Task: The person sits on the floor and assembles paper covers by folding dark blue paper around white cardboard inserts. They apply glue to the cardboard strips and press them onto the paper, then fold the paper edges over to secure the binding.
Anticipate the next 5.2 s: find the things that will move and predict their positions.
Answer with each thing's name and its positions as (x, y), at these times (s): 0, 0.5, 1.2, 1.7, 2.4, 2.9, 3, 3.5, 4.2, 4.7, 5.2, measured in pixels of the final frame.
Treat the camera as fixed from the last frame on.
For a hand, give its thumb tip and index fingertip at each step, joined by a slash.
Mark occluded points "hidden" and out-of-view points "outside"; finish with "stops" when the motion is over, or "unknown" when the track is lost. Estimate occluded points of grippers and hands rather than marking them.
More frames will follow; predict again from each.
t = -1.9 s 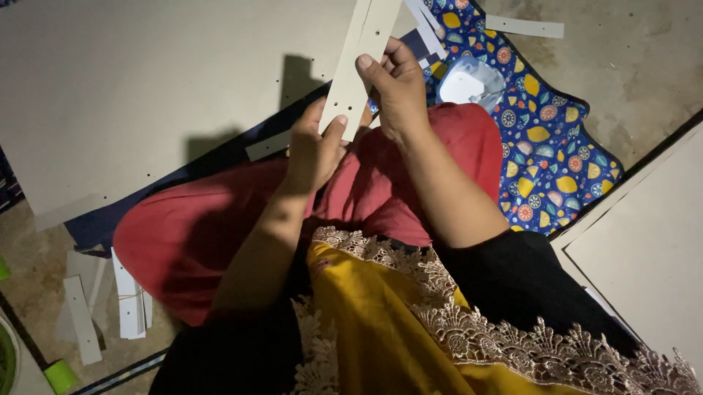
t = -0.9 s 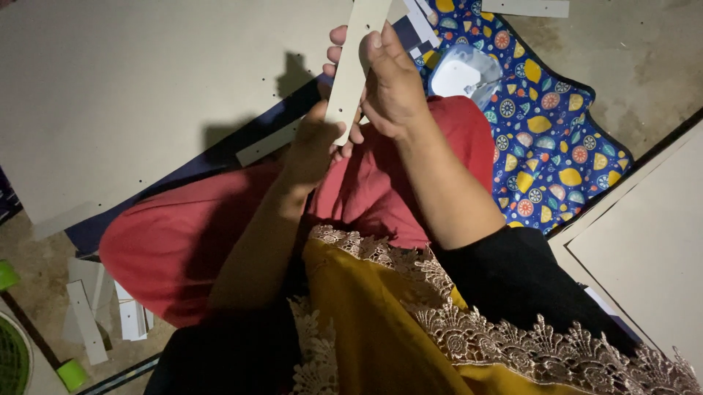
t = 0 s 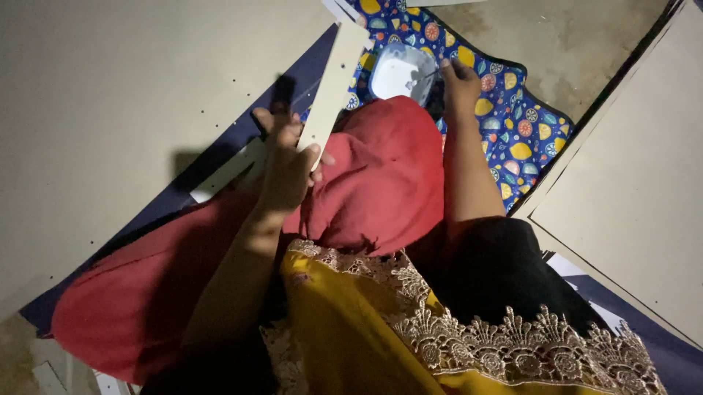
white cardboard strip with two holes: (333, 93) (335, 95) (337, 100) (317, 71) (305, 87) (313, 92) (316, 92) (317, 87) (318, 88) (365, 121) (400, 159)
white cardboard strip with two holes: hidden hidden hidden hidden hidden hidden hidden hidden hidden (341, 75) (381, 108)
glue applicator stick: (429, 74) (423, 68) (370, 80) (328, 90) (353, 75) (356, 75) (363, 65) (311, 134) (352, 119) (409, 72) (413, 74)
left hand: (313, 142)/(322, 140) (311, 140)/(322, 150) (304, 145)/(308, 117) (283, 136)/(281, 100) (275, 147)/(270, 111) (281, 149)/(277, 114) (287, 149)/(283, 115) (283, 154)/(278, 117) (286, 148)/(279, 114) (323, 150)/(309, 118) (344, 138)/(352, 127)
right hand: (445, 59)/(449, 55) (457, 60)/(449, 71) (430, 72)/(431, 75) (398, 77)/(405, 69) (426, 62)/(429, 59) (433, 63)/(439, 53) (443, 57)/(447, 47) (377, 116)/(388, 107) (421, 88)/(422, 88) (493, 52)/(487, 57) (482, 53)/(476, 60)

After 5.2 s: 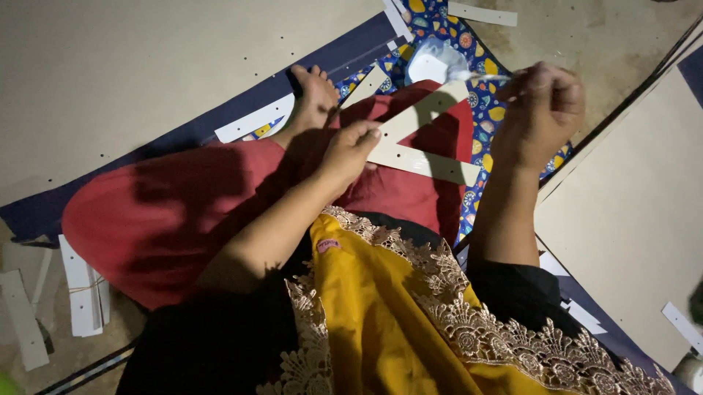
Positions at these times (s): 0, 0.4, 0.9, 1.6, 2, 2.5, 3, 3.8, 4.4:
white cardboard strip with two holes: (424, 163) (401, 161) (398, 174) (381, 166) (381, 167) (400, 188) (403, 193) (399, 184) (396, 180)
white cardboard strip with two holes: (417, 114) (403, 93) (403, 107) (374, 102) (375, 102) (402, 121) (408, 127) (407, 115) (396, 107)
glue applicator stick: (481, 77) (408, 110) (439, 103) (427, 81) (451, 75) (447, 113) (415, 131) (415, 126) (430, 111)
left hand: (378, 134)/(385, 126) (359, 116)/(368, 106) (357, 128)/(366, 117) (334, 125)/(339, 116) (336, 124)/(341, 115) (363, 136)/(370, 127) (369, 140)/(380, 130) (361, 128)/(372, 116) (354, 122)/(365, 109)
right hand: (539, 73)/(530, 79) (435, 107)/(443, 103) (463, 111)/(461, 117) (434, 78)/(438, 76) (478, 75)/(475, 81) (490, 101)/(487, 104) (442, 123)/(449, 119) (442, 120)/(448, 115) (456, 117)/(459, 116)

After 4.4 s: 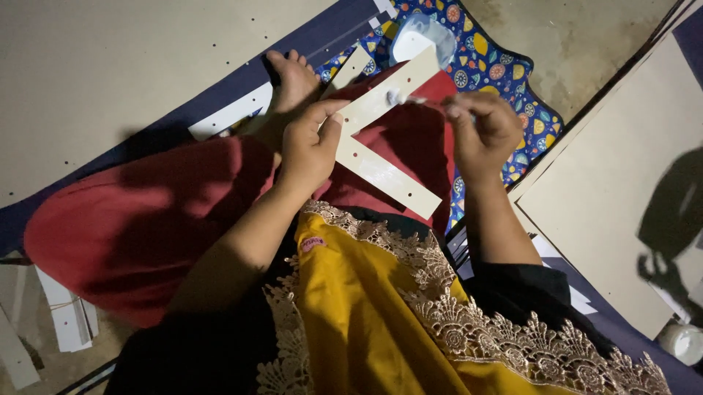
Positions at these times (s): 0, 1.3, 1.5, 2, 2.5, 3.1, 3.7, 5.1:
white cardboard strip with two holes: (384, 176) (379, 172) (378, 170) (374, 170) (365, 169) (285, 102) (240, 92) (271, 121)
white cardboard strip with two holes: (381, 97) (373, 89) (370, 89) (362, 89) (358, 88) (211, 52) (152, 51) (193, 114)
glue applicator stick: (417, 101) (396, 104) (426, 81) (383, 101) (398, 95) (416, 81) hidden hidden
left hand: (336, 115)/(348, 100) (326, 110)/(338, 96) (325, 108)/(336, 93) (323, 112)/(333, 98) (307, 111)/(317, 97) (198, 106)/(203, 85) (148, 102)/(152, 99) (246, 140)/(217, 122)
right hand: (446, 107)/(449, 106) (425, 113)/(429, 109) (453, 89)/(457, 86) (406, 115)/(412, 112) (436, 109)/(434, 113) (434, 77)/(441, 84) (302, 61)/(297, 57) (301, 101)/(309, 95)

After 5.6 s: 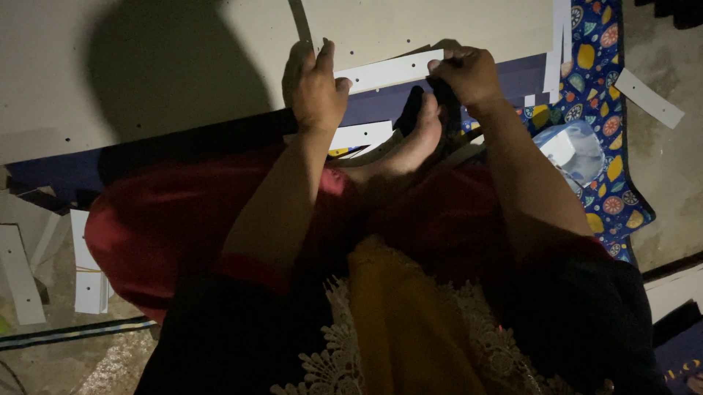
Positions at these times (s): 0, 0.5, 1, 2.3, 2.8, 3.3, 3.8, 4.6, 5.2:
right hand: (430, 68)/(437, 67) (431, 71)/(440, 52) stops

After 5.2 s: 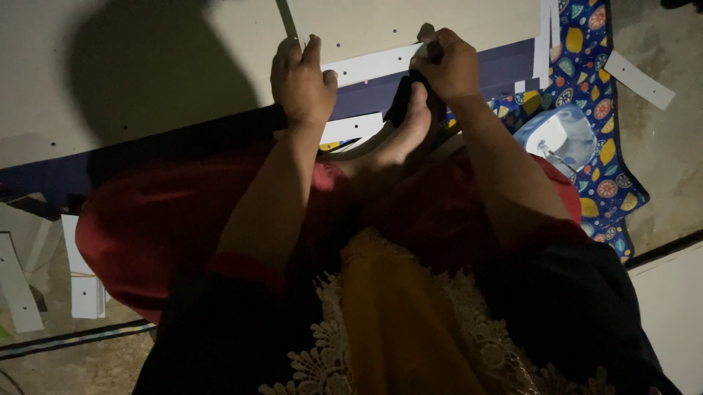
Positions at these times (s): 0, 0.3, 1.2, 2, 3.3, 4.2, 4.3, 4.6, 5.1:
white cardboard strip with two holes: (299, 18) (298, 18) (298, 16) (301, 13) (311, 18) (98, 28) (96, 27) (136, 76) (162, 93)
left hand: (324, 70)/(314, 38) (325, 70)/(314, 37) (323, 71)/(313, 38) (324, 67)/(316, 36) (280, 157)/(256, 144) (37, 156)/(64, 110) (76, 142)/(91, 118) (107, 111)/(122, 97) (157, 100)/(152, 94)
right hand: (417, 62)/(426, 44) (418, 61)/(427, 45) (427, 52)/(415, 39) (362, 86)/(345, 62) (285, 103)/(289, 114) (138, 86)/(136, 67) (173, 88)/(148, 41) (201, 97)/(182, 73) (195, 90)/(175, 88)

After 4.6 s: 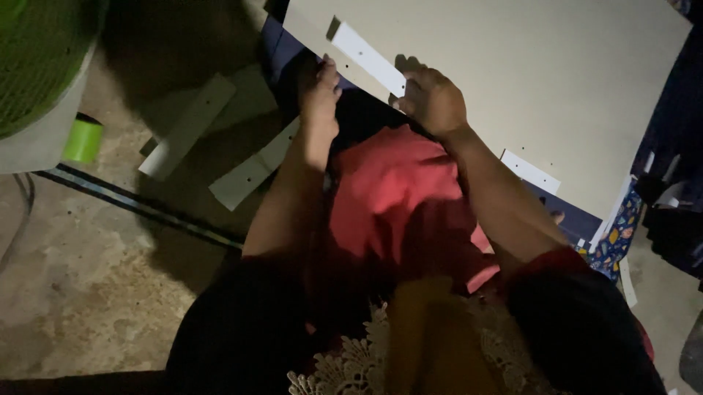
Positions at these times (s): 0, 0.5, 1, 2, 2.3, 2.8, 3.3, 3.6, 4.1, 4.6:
white cardboard strip with two holes: (370, 58) (357, 77) (353, 79) (363, 85) (365, 84) (364, 83) (363, 84) (362, 85) (366, 85) (384, 78)
left hand: (327, 59)/(323, 56) (331, 75)/(334, 69) (324, 77)/(326, 66) (337, 83)/(328, 62) (340, 83)/(328, 60) (338, 82)/(327, 59) (336, 81)/(326, 59) (338, 84)/(307, 57) (356, 88)/(347, 64) (370, 93)/(376, 62)
right hand: (397, 104)/(403, 82) (395, 97)/(392, 87) (390, 111)/(385, 86) (401, 119)/(399, 87) (406, 120)/(405, 93) (405, 118)/(402, 95) (413, 102)/(404, 103) (411, 105)/(406, 100) (405, 116)/(409, 93) (416, 98)/(436, 65)

